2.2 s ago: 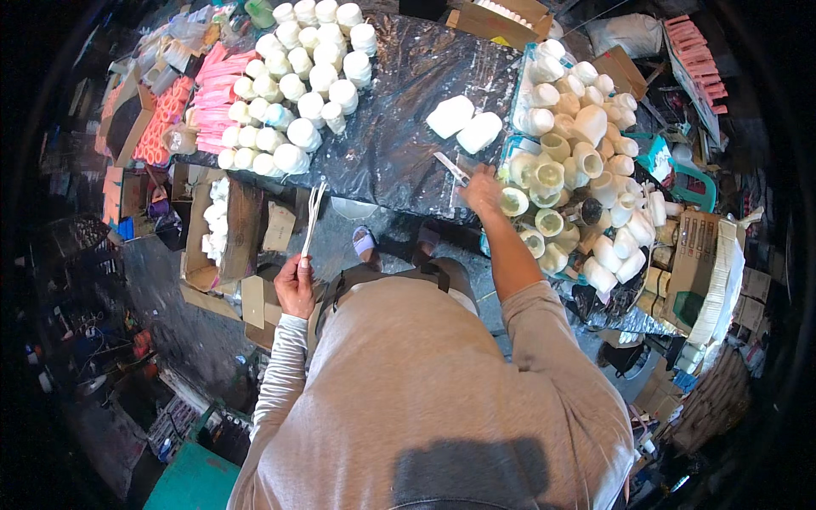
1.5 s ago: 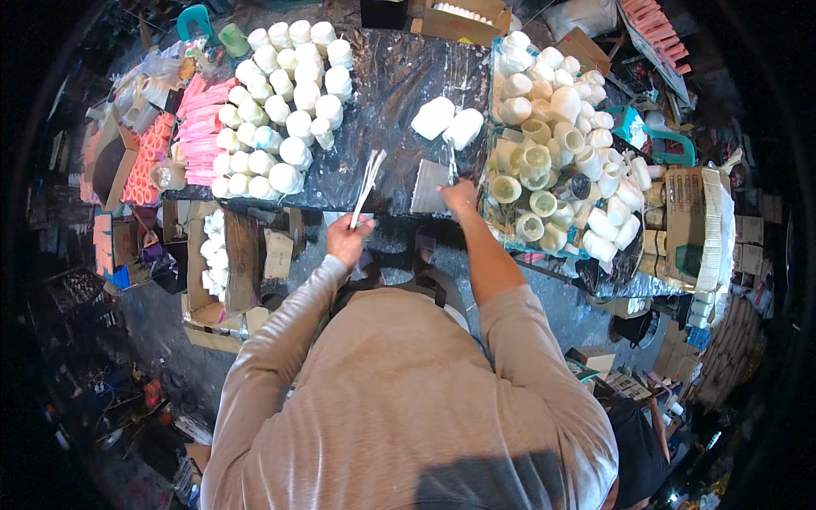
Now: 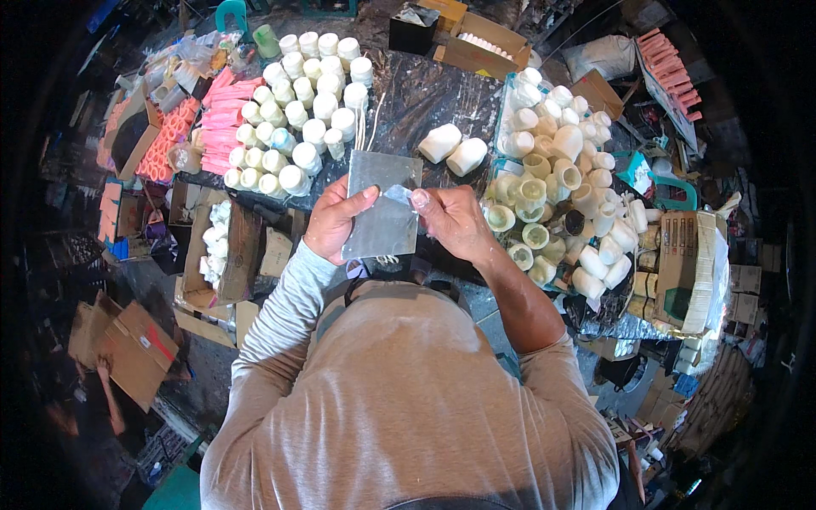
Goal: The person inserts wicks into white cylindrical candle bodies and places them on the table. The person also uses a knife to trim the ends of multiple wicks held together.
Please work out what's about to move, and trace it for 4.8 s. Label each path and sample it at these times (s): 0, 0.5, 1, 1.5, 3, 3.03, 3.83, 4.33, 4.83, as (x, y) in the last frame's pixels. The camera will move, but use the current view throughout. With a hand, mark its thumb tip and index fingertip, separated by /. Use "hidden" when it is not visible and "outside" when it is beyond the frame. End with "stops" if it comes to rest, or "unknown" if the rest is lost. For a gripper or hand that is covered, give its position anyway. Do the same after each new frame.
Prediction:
small metal knife: (403, 196) (412, 205) (438, 180) (435, 218) (409, 206) (411, 205) hidden hidden hidden
rectangular metal plate: (383, 204) (363, 208) (363, 212) (365, 200) (371, 228) (372, 228) (365, 211) (362, 211) (383, 213)
bundle of white wicks: (361, 138) (344, 139) (340, 148) (334, 134) (348, 161) (349, 161) (333, 141) (340, 140) (346, 144)
left hand: (373, 191)/(384, 175) (353, 193)/(364, 175) (354, 201)/(364, 182) (352, 186)/(361, 167) (358, 217)/(373, 194) (358, 217)/(372, 192) (355, 199)/(364, 175) (353, 197)/(361, 176) (367, 198)/(375, 181)
right hand: (416, 199)/(426, 224) (419, 206)/(440, 228) (442, 202)/(435, 186) (433, 247)/(412, 218) (408, 201)/(396, 241) (407, 204)/(396, 242) (406, 205)/(404, 233) (398, 205)/(402, 223) (424, 188)/(402, 221)

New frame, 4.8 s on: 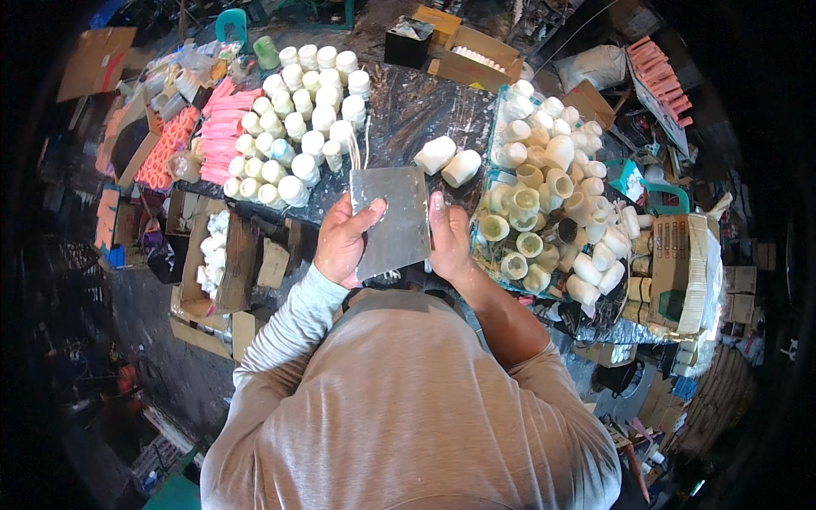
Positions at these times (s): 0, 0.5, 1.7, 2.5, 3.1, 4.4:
small metal knife: hidden hidden (421, 199) (429, 215) hidden (439, 196)
rectangular metal plate: (390, 221) (366, 217) (375, 205) (369, 210) (373, 209) (377, 189)
bundle of white wicks: (357, 153) (335, 153) (353, 150) (347, 155) (343, 151) (336, 131)
left hand: (377, 205)/(384, 189) (356, 200)/(363, 180) (361, 189)/(375, 176) (357, 193)/(370, 182) (356, 190)/(368, 178) (363, 174)/(373, 161)
right hand: (431, 196)/(408, 228) (423, 200)/(423, 229) (409, 222)/(425, 172) (417, 227)/(405, 200) (418, 222)/(415, 188) (426, 205)/(430, 167)

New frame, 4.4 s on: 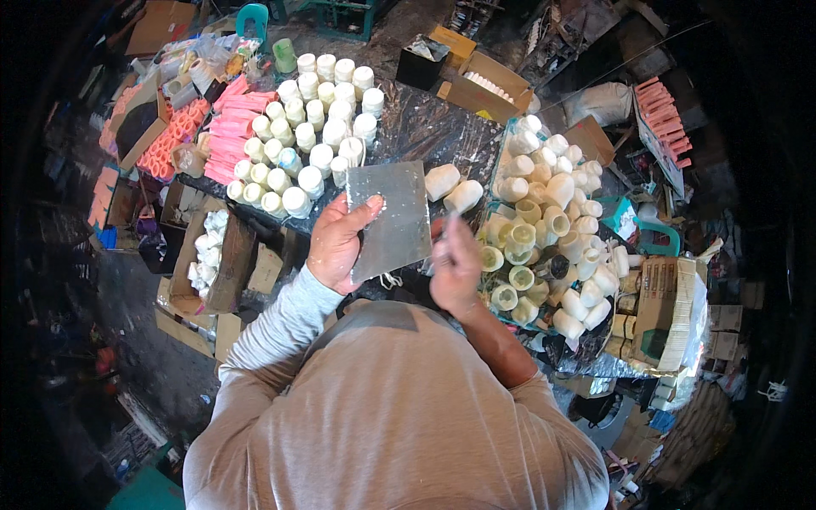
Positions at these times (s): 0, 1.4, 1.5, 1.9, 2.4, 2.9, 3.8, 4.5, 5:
small metal knife: (447, 232) hidden hidden (417, 231) (456, 239) (454, 238) (452, 260) (449, 256) (420, 244)
rectangular metal plate: (389, 219) (387, 226) (378, 227) (381, 228) (399, 238) (407, 230) (388, 235) (423, 236) (419, 226)
bundle of white wicks: (354, 156) (363, 164) (354, 168) (365, 170) (383, 168) (389, 156) (367, 173) (359, 217) (390, 254)
left hand: (377, 203)/(388, 190) (376, 209)/(387, 197) (366, 208)/(377, 197) (371, 212)/(384, 200) (397, 230)/(400, 210) (400, 221)/(403, 208) (384, 224)/(388, 211) (355, 240)/(358, 252) (380, 270)/(378, 283)
right hand: (433, 239)/(443, 204) (433, 246)/(424, 212) (436, 258)/(419, 227) (411, 250)/(411, 217) (460, 238)/(454, 244) (469, 240)/(471, 246) (445, 277)/(442, 259) (436, 248)/(439, 250) (401, 228)/(399, 223)

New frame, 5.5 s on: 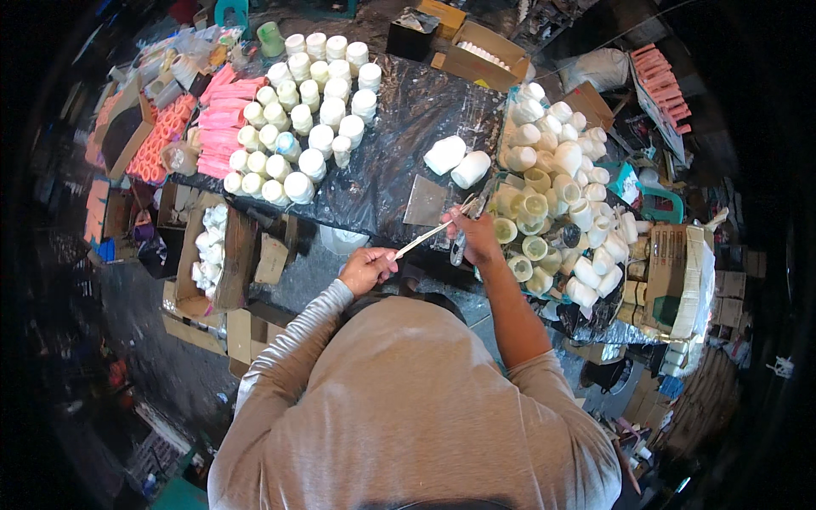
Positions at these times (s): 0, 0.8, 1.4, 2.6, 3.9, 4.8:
small metal knife: (463, 229) (474, 149) (473, 147) (483, 176) (442, 252) (406, 249)
bundle of white wicks: (423, 238) (435, 175) (430, 176) (426, 179) (414, 228) (419, 226)
left hand: (394, 258)/(399, 263) (417, 192)/(413, 199) (415, 189)/(414, 193) (414, 190)/(410, 195) (398, 242)/(399, 240) (398, 240)/(399, 236)
right hand: (452, 212)/(452, 210) (457, 144)/(458, 142) (457, 145)/(459, 143) (466, 181)/(465, 185) (428, 263)/(440, 251) (406, 263)/(412, 262)

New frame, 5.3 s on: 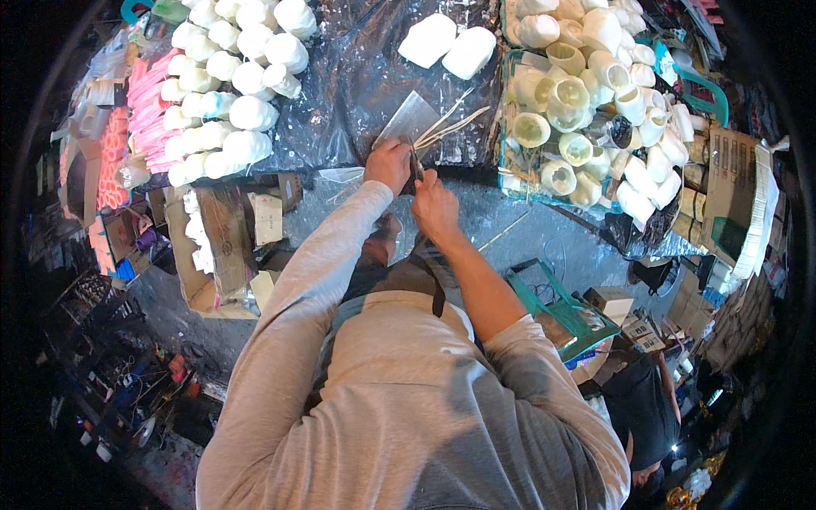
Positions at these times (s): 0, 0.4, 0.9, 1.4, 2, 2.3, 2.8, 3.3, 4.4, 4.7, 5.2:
small metal knife: (416, 163) (415, 163) (415, 167) (416, 158) (410, 172) (413, 169) (410, 168) (409, 169) (462, 141) (490, 95) (480, 71)
bundle of white wicks: (431, 138) (430, 137) (430, 139) (429, 131) (424, 140) (426, 139) (424, 143) (423, 141) (400, 185) (414, 160) (419, 138)
left hand: (407, 154)/(409, 150) (407, 153)/(408, 149) (406, 153)/(407, 148) (405, 151)/(406, 148) (401, 157)/(403, 153) (402, 159)/(404, 154) (401, 159)/(403, 154) (399, 156)/(401, 152) (379, 199)/(386, 188) (385, 188)/(388, 180) (397, 166)/(392, 164)
right hand: (417, 183)/(427, 183) (417, 184)/(426, 182) (417, 187)/(425, 185) (420, 182)/(427, 180) (411, 194)/(422, 190) (410, 189)/(424, 188) (407, 187)/(419, 189) (408, 189)/(417, 186) (421, 164)/(421, 163) (460, 120)/(463, 121) (456, 92)/(463, 95)

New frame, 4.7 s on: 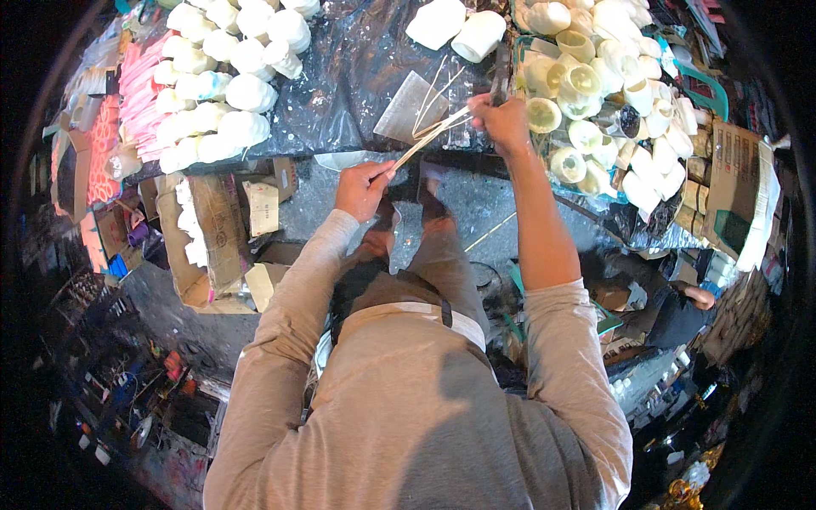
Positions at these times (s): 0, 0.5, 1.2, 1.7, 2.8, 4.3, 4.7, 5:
small metal knife: (500, 79) (488, 56) (422, 160) (415, 157) (410, 149) (486, 75) (487, 65) (485, 125)
bundle of white wicks: (421, 144) (425, 122) (424, 122) (427, 123) (430, 126) (422, 138) (426, 123) (425, 125)
left hand: (390, 173)/(392, 165) (401, 151)/(396, 149) (401, 150)/(396, 143) (403, 146)/(402, 140) (403, 146)/(403, 140) (396, 162)/(395, 157) (403, 148)/(399, 145) (404, 147)/(399, 145)
right hand: (469, 104)/(472, 105) (463, 76)/(471, 79) (423, 176)/(434, 175) (415, 173)/(428, 173) (417, 171)/(428, 172) (464, 97)/(470, 101) (467, 83)/(473, 89) (469, 143)/(476, 146)

